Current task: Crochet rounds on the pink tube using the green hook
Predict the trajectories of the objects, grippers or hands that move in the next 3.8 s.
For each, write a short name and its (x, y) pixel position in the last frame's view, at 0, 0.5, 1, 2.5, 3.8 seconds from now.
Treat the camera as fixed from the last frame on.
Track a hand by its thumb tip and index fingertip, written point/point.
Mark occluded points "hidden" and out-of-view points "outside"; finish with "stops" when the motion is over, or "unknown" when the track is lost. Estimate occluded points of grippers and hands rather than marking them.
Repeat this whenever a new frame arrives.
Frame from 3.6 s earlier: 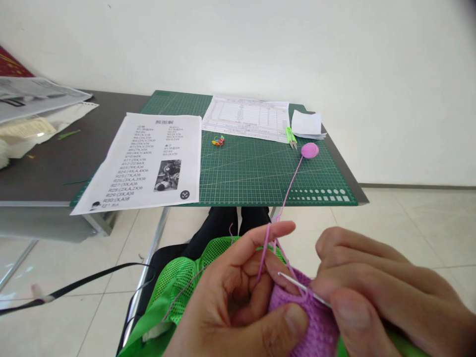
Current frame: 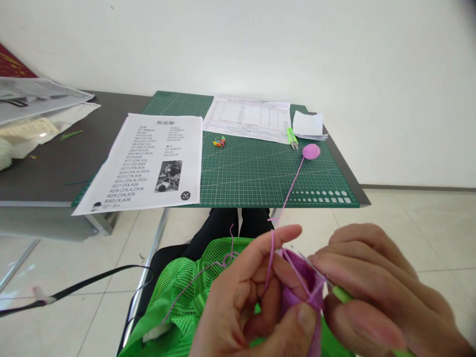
pink crocheted tube: hidden (296, 280) (293, 243) (350, 334) (336, 334)
green-handled crochet hook: hidden (348, 293) (389, 275) (419, 265) outside

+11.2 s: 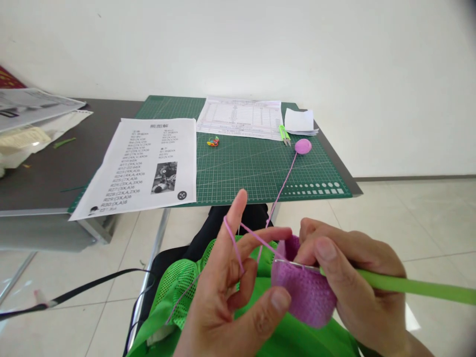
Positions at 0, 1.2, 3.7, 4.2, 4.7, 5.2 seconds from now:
pink crocheted tube: (305, 286) (303, 307) (280, 274) (292, 310) (295, 301) (303, 298)
green-handled crochet hook: (376, 282) (342, 320) (308, 283) (341, 319) (337, 318) (337, 305)
left hand: (287, 274)/(237, 200) (288, 282)/(248, 200) (289, 255)/(238, 202) (299, 277)/(264, 208) (298, 278)/(262, 208) (311, 285)/(280, 209)
right hand: (314, 242)/(311, 286) (310, 292)/(313, 318) (302, 291)/(300, 289) (315, 312)/(284, 292) (369, 310)/(337, 309) (341, 279)/(332, 312)

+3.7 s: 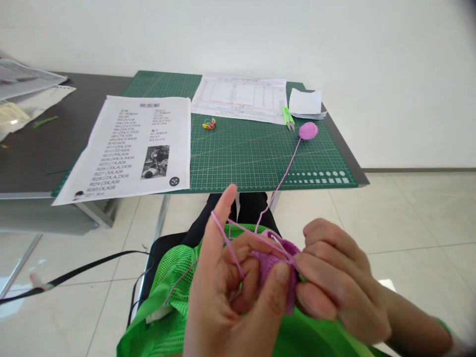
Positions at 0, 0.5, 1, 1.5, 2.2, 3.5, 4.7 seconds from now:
pink crocheted tube: (275, 270) (287, 311) (291, 301) (301, 299) (281, 259) (288, 271) (293, 286)
green-handled crochet hook: (306, 280) (344, 323) (339, 319) (344, 314) (349, 295) (332, 294) (377, 296)
left hand: (287, 249)/(231, 189) (298, 275)/(261, 197) (297, 276)/(259, 196) (311, 285)/(279, 198) (294, 250)/(241, 191) (304, 266)/(264, 197) (317, 278)/(284, 201)
right hand: (301, 292)/(297, 284) (314, 315)/(279, 288) (379, 317)/(337, 307) unknown

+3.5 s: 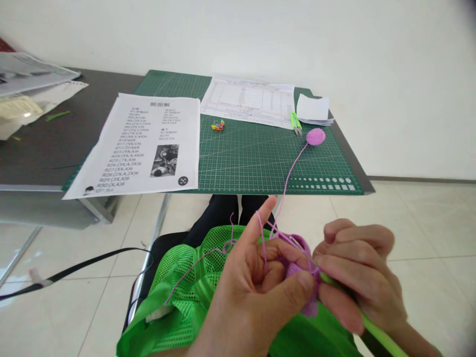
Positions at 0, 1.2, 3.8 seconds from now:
pink crocheted tube: (300, 276) (308, 291) (320, 270)
green-handled crochet hook: (348, 300) (397, 304) (461, 302)
left hand: (318, 271)/(275, 200) (333, 284)/(295, 205) (311, 241)/(230, 166)
right hand: (315, 286)/(313, 280) (402, 312)/(367, 317) (330, 227)/(360, 276)

